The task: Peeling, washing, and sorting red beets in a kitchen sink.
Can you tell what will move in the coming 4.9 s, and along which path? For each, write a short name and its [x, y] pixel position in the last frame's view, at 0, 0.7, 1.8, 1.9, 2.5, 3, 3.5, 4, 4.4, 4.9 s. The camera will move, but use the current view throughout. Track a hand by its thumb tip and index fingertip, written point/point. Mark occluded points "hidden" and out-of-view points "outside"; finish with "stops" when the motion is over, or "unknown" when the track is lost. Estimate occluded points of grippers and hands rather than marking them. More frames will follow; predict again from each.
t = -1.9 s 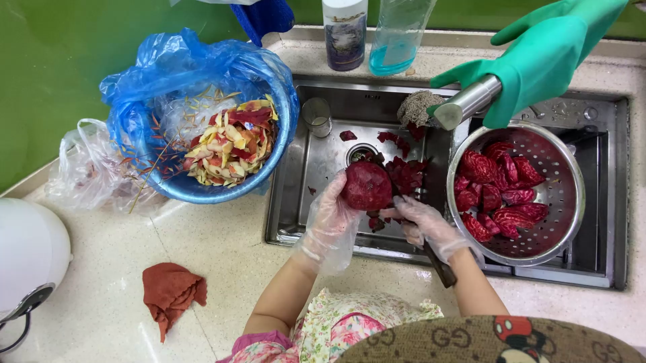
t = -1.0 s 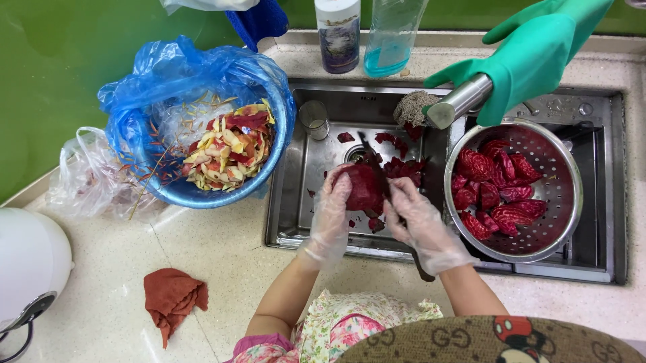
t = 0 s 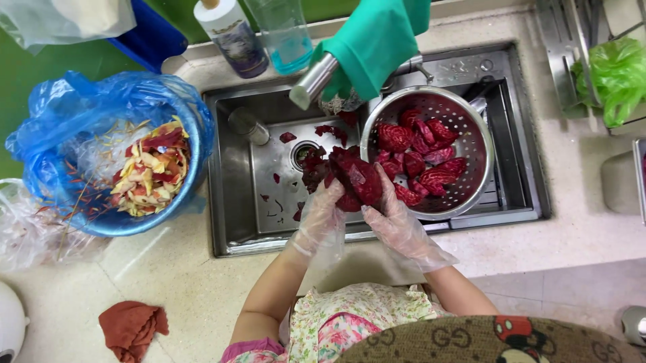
dark-bladed kitchen knife: hidden [445, 199] hidden hidden [431, 190] [412, 189] [410, 181] [416, 190] [422, 199] [445, 193]
peeled red beet: [357, 180] [377, 171] [397, 175] [402, 176] [382, 174] [398, 168] [389, 165] [392, 163] [391, 174] [394, 172]
cut beet half: hidden [427, 145] [444, 158] stops
left hand: [340, 181]/[346, 162] [367, 153]/[389, 155] [404, 171]/[398, 158] [413, 172]/[407, 160] [358, 160]/[372, 157] [382, 158]/[387, 161] [376, 152]/[387, 144] [373, 159]/[383, 145] [387, 172]/[394, 153] [398, 129]/[394, 115]
right hand: [365, 212]/[380, 165] [449, 168]/[421, 171] [405, 197]/[404, 166] [414, 197]/[409, 171] [437, 176]/[417, 199] [419, 204]/[420, 165] [421, 194]/[410, 180] [412, 206]/[419, 162] [421, 182]/[415, 162] [451, 183]/[446, 165]

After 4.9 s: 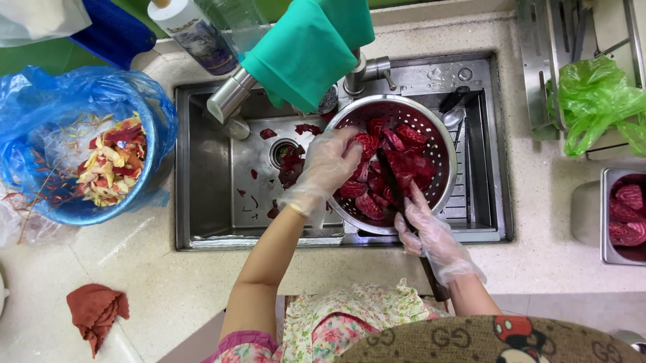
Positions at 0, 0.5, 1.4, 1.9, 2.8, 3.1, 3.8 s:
dark-bladed kitchen knife: [406, 214] [445, 211] hidden hidden [395, 205] [435, 182] [481, 182]
cut beet half: [415, 168] [409, 166] [361, 199] [347, 174] [350, 184] [356, 187] hidden
left hand: [359, 145]/[357, 129] [395, 182]/[402, 168] [351, 183]/[360, 178] [326, 154]/[340, 153] [348, 167]/[359, 162] [370, 145]/[367, 133] [409, 174]/[416, 167]
right hand: [410, 205]/[412, 183] [458, 194]/[439, 183] [376, 211]/[392, 168] [374, 232]/[379, 186] [400, 181]/[379, 185] [451, 156]/[406, 147] [486, 169]/[458, 149]

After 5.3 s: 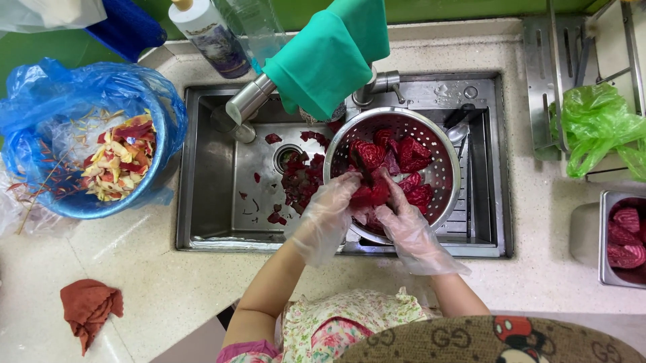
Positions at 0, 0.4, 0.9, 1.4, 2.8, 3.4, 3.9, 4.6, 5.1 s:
dark-bladed kitchen knife: hidden [391, 205] hidden hidden hidden hidden [289, 176] [253, 175] [262, 173]
red beet chunk: [368, 194] [365, 172] [375, 181] [371, 188] [382, 184] hidden hidden hidden hidden
pile of beet peels: [302, 180] [302, 180] [302, 180] [302, 180] [302, 180] [302, 180] [302, 180] [274, 195] [299, 182]
left hand: [357, 177]/[364, 172] [356, 165]/[362, 153] [357, 169]/[365, 161] [358, 175]/[365, 171] [390, 186]/[394, 179] [296, 166]/[307, 159] [220, 206]/[214, 195] [239, 215]/[241, 200] [251, 191]/[250, 195]
right hand: [377, 207]/[383, 173] [388, 223]/[388, 230] [379, 211]/[391, 172] [370, 205]/[385, 167] [383, 201]/[382, 177] [399, 167]/[396, 138] [263, 194]/[275, 196] [257, 155]/[276, 140] [291, 145]/[317, 130]

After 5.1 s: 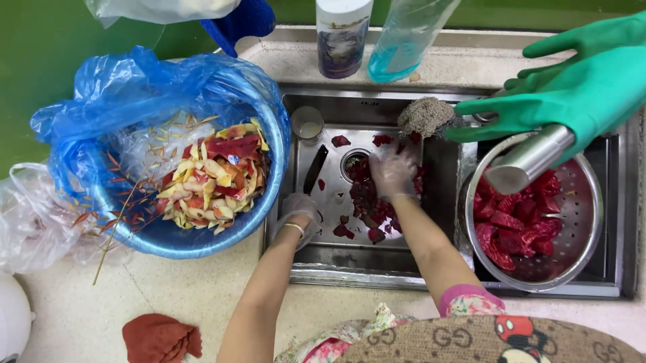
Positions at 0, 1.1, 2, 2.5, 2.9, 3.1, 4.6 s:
dark-bladed kitchen knife: [313, 175] [315, 192] [315, 192] [315, 192] [315, 192] [315, 192] [291, 209]
pile of beet peels: [371, 194] [360, 234] [206, 153] [214, 139] [199, 154] stops
left hand: [312, 198]/[307, 201] [352, 215]/[344, 220] [178, 177]/[152, 151] [227, 188]/[196, 120] [253, 253]/[237, 222] [331, 233]/[323, 213] [286, 257]/[271, 231]
right hand: [371, 153]/[399, 138] [355, 204]/[357, 210] [226, 166]/[198, 142] [325, 158]/[319, 151] [382, 158]/[392, 133] [332, 146]/[342, 132] [315, 191]/[308, 170]

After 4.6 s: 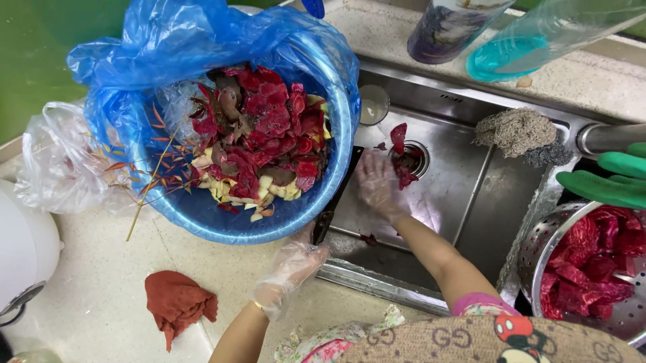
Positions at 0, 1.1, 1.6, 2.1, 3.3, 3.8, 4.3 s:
dark-bladed kitchen knife: [336, 197] [360, 200] [365, 209] [359, 193] [367, 211] [383, 216] [389, 219]
left hand: [326, 250]/[312, 216] [344, 237]/[337, 231] [344, 241]/[342, 234] [345, 231]/[335, 224] [349, 240]/[343, 234] [357, 221]/[354, 220] [372, 222]/[369, 217]
right hand: [361, 177]/[357, 152] [402, 139]/[418, 116] [392, 173]/[416, 153] [369, 226]/[354, 216] [422, 184]/[398, 156] [398, 176]/[397, 168] [394, 171]/[397, 172]

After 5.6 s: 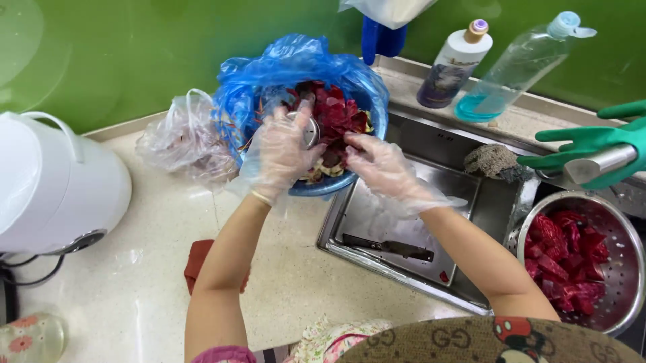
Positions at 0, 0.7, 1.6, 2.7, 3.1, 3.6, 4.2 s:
round metal drain strainer: [302, 130] [405, 178] [432, 182] stops
left hand: [323, 150]/[307, 95] [383, 165]/[400, 170] [421, 198]/[418, 188] [427, 192]/[426, 189] [467, 220]/[463, 201] [491, 249]/[485, 231] [469, 161]/[489, 164]
right hand: [348, 160]/[344, 137] [397, 207]/[398, 191] [436, 202]/[431, 196] [466, 169]/[468, 178] [482, 165]/[458, 161] [499, 178]/[483, 176] [487, 175]/[496, 167]

